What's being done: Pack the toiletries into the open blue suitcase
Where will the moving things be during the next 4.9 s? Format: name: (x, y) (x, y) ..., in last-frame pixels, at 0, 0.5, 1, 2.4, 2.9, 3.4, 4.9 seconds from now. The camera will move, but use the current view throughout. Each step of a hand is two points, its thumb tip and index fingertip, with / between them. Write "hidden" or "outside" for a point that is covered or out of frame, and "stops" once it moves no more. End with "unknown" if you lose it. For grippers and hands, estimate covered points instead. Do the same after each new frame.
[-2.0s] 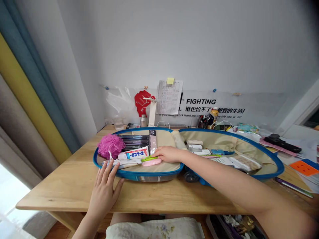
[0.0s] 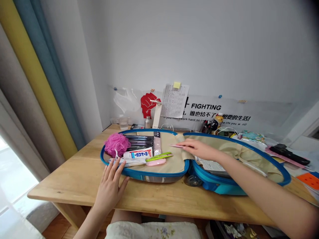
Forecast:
thin pink eyebrow razor: (179, 147) (156, 162) (159, 159) stops
cream cosmetic tube: (199, 146) (199, 146) (199, 146) (199, 146) (199, 146) (196, 145) (137, 145)
right hand: (182, 147)/(176, 145) (161, 162)/(154, 162) (173, 140)/(166, 139) (205, 151)/(202, 149) (201, 149)/(196, 145) (202, 150)/(194, 146) (140, 146)/(139, 144)

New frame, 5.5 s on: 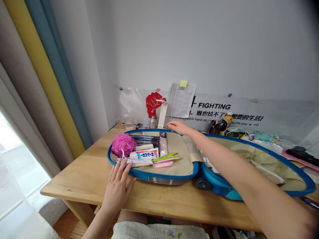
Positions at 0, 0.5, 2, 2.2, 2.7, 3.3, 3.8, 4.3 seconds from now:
small white tube with black cap: (206, 152) (205, 152) (142, 141) (142, 143) stops
white squeeze tube: (215, 160) (215, 160) (215, 160) (215, 160) (215, 160) (215, 160) (213, 157) (152, 136)
right hand: (169, 126)/(166, 127) (211, 156)/(203, 152) (143, 143)/(142, 139) (148, 142)/(145, 141) (200, 148)/(200, 146) (211, 160)/(208, 156) (221, 155)/(221, 157) (158, 136)/(158, 135)

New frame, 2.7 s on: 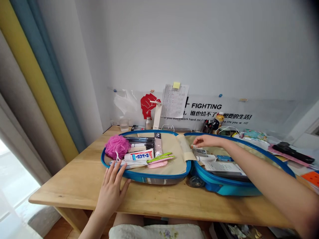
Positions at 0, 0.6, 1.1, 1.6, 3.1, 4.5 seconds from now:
white squeeze tube: (206, 159) (206, 159) (204, 155) (146, 137) (135, 142) (135, 142)
small white tube: hidden hidden hidden hidden (199, 156) (133, 137)
right hand: (193, 146)/(193, 145) (203, 158)/(200, 154) (212, 153)/(213, 155) (152, 136)/(152, 136) (205, 159)/(202, 156) (141, 137)/(136, 135)

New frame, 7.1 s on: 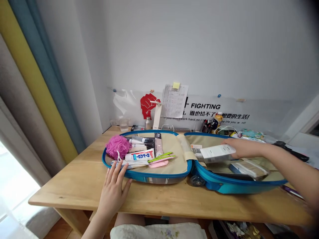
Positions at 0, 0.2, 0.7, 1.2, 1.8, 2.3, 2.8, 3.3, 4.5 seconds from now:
long white box: (218, 153) (192, 127) (139, 131) (136, 134) (138, 135) stops
long black box: (233, 177) (233, 177) (233, 177) (233, 177) (233, 177) (233, 177) (233, 177) (233, 177) (133, 159)
left hand: (129, 178)/(127, 163) (128, 178)/(127, 163) (127, 178)/(127, 163) (127, 178)/(126, 162) (128, 178)/(127, 163) (132, 179)/(128, 167) (131, 178)/(128, 165) (131, 178)/(128, 163) (132, 175)/(120, 160)
right hand: (232, 154)/(220, 147) (199, 134)/(195, 126) (145, 136)/(143, 127) (143, 139)/(140, 130) (149, 136)/(145, 124) (204, 145)/(202, 144) (210, 159)/(204, 154) (221, 170)/(214, 165) (139, 166)/(138, 153)

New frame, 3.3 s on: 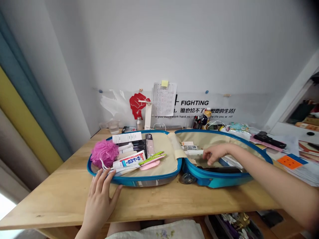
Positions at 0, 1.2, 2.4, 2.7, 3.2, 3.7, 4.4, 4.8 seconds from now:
long black box: (220, 170) (119, 163) (132, 170) stops
white bottle: (194, 153) (194, 153) (194, 153) (194, 153) (194, 153) (193, 153) (160, 139) (129, 160)
left hand: (119, 184)/(114, 169) (119, 181)/(103, 166) (125, 167)/(125, 162) (123, 166)/(124, 163) stops
right hand: (210, 165)/(204, 160) (127, 170)/(125, 156) (190, 146)/(189, 146) (193, 149)/(189, 146) (199, 156)/(196, 151) (199, 157)/(196, 152) (168, 141)/(166, 138) (132, 164)/(128, 159)

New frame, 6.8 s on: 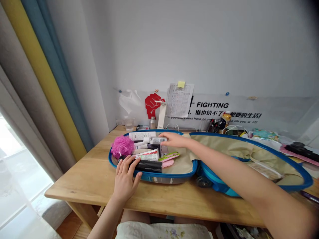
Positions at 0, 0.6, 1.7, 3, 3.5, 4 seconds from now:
clear spray bottle: (155, 140) (141, 152) stops
blue bottle: (242, 159) (242, 159) (229, 158) (137, 144) (140, 145) (143, 145)
right hand: (161, 144)/(159, 138) (147, 152)/(141, 148) (231, 152)/(230, 153) (139, 147)/(139, 142) (144, 144)/(142, 141) (203, 142)/(203, 142)

